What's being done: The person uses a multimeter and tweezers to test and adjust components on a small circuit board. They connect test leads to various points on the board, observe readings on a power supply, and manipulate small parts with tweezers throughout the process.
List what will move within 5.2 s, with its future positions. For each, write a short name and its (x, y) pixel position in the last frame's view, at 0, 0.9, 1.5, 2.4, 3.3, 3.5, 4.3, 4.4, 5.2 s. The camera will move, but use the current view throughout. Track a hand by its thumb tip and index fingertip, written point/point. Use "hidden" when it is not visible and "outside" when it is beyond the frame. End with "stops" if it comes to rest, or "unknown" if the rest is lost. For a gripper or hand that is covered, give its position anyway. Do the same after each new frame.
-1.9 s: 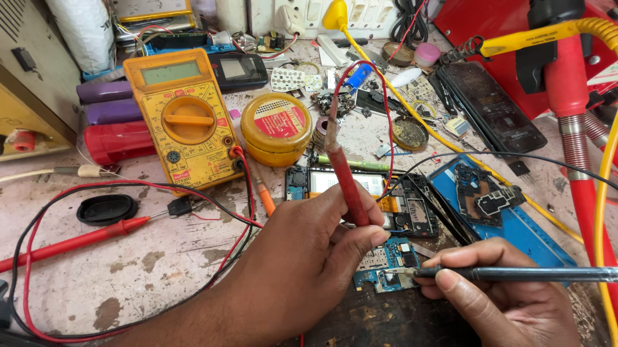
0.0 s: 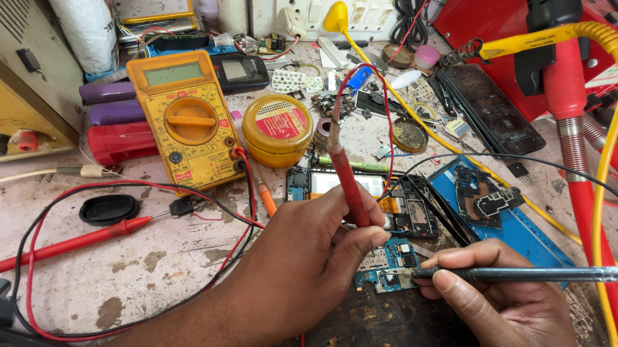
black multimeter probe: (512, 275) (511, 275) (512, 274) (553, 265) (538, 249) stops
right hand: (448, 278)/(449, 264) (445, 278)/(447, 265) (449, 278)/(451, 266) (514, 265)/(510, 250) (460, 271)/(469, 251) (453, 273)/(466, 253) (457, 274)/(470, 255) stops

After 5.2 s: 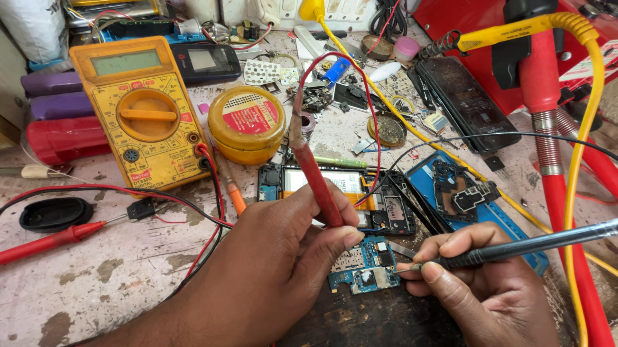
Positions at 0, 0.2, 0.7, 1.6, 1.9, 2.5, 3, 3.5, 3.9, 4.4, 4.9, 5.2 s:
black multimeter probe: (512, 249) (513, 249) (514, 250) (515, 250) (512, 250) (511, 251) (513, 251) (513, 257) (512, 258) (495, 237) (491, 243) (491, 243)
right hand: (437, 271)/(449, 251) (435, 271)/(448, 251) (437, 273)/(450, 252) (435, 273)/(448, 253) (432, 274)/(446, 254) (432, 275)/(445, 256) (433, 277)/(446, 259) (434, 274)/(449, 253) (429, 275)/(439, 252) (415, 259)/(424, 239) (409, 263)/(417, 243) (409, 264)/(415, 244)

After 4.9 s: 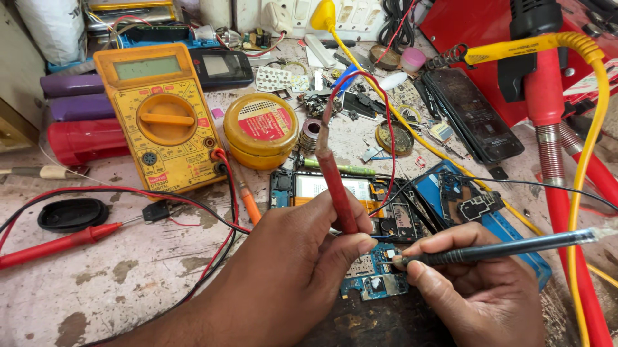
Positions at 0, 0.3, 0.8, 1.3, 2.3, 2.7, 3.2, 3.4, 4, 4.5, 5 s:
red multimeter probe: (335, 191) (337, 191) (336, 190) (336, 190) (345, 169) (279, 92) (155, 39) (171, 144) stops
black multimeter probe: (497, 250) (497, 249) (494, 246) (494, 247) (401, 192) (284, 125) (177, 135) (199, 159) stops
small blue phone circuit board: (374, 271) (374, 271) (374, 271) (374, 271) (374, 271) (374, 271) (374, 271) (365, 270) (372, 272) (392, 280) (394, 281)
left hand: (366, 243)/(357, 232) (367, 245)/(357, 234) (365, 243)/(356, 233) (366, 244)/(357, 233) (386, 246)/(379, 225) (295, 151)/(279, 144) (165, 65)/outside (330, 203)/(312, 142) (361, 300)/(364, 244) (398, 332)/(407, 270) (392, 329)/(406, 269)
right hand: (416, 268)/(424, 248) (416, 269)/(422, 249) (416, 267)/(424, 249) (416, 269)/(424, 249) (423, 262)/(448, 214) (420, 262)/(425, 243) (358, 315)/(410, 266) (365, 305)/(406, 265) (396, 285)/(406, 266) (412, 282)/(418, 265) (410, 284)/(420, 266)

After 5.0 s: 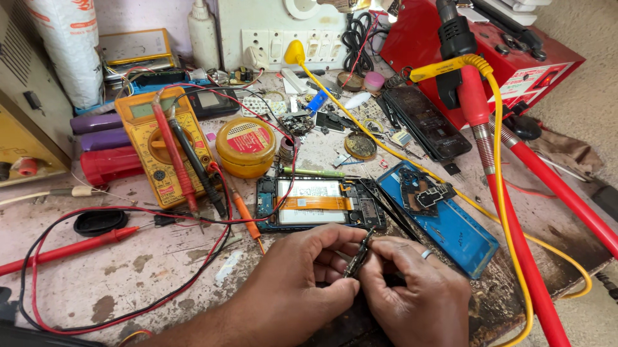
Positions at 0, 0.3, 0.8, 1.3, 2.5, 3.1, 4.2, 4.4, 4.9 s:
small blue phone circuit board: (358, 254) (350, 256) (345, 256) (339, 245) (345, 250) (353, 240) (349, 236) (352, 237) (345, 237)
left hand: (355, 286)/(366, 243) (340, 270)/(355, 243) (335, 268)/(347, 240) (332, 256)/(345, 225) (333, 259)/(349, 230) (342, 245)/(341, 197) (344, 251)/(356, 232) (349, 254)/(357, 230) (334, 249)/(351, 232)
right hand: (371, 255)/(377, 239) (379, 256)/(383, 252) (377, 264)/(384, 263) (385, 252)/(393, 243) (386, 253)/(388, 253) (372, 253)/(377, 232) (367, 239)/(373, 223) (370, 236)/(375, 218) (381, 234)/(384, 225)

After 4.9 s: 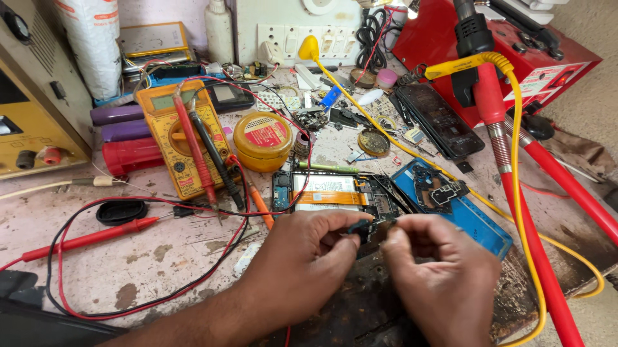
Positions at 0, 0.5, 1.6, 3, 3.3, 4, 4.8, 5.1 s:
left hand: (350, 242)/(366, 227) (347, 227)/(362, 210) (353, 245)/(360, 200) (350, 249)/(362, 223) (354, 249)/(373, 213) (349, 244)/(374, 206) (356, 242)/(370, 197) (354, 240)/(365, 195)
right hand: (396, 230)/(400, 220) (392, 236)/(396, 218) (371, 233)/(377, 222) (370, 241)/(372, 221) (371, 234)/(376, 217) (389, 227)/(392, 212) (379, 232)/(384, 213) (393, 226)/(395, 213)

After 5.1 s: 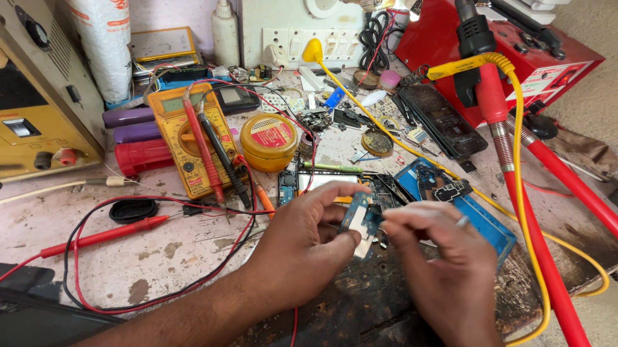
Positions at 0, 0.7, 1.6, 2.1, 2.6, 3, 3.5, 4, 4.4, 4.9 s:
small blue phone circuit board: (362, 225) (380, 215) (334, 250) (349, 260) (338, 231) (336, 251) (285, 249) (212, 287) (210, 319) hidden
left hand: (356, 237)/(367, 194) (354, 211)/(360, 204) (330, 274)/(329, 212) (333, 280)/(346, 246) (320, 233)/(328, 211) (302, 253)/(329, 220) (252, 255)/(272, 224) (165, 324)/(174, 273) (184, 344)/(177, 289) (151, 341)/(145, 283)
right hand: (394, 224)/(396, 211) (406, 230)/(407, 201) (355, 291)/(360, 288) (371, 290)/(384, 250) (346, 263)/(362, 204) (353, 283)/(372, 217) (305, 281)/(318, 214) (252, 301)/(257, 229) (75, 231)/(73, 204) outside

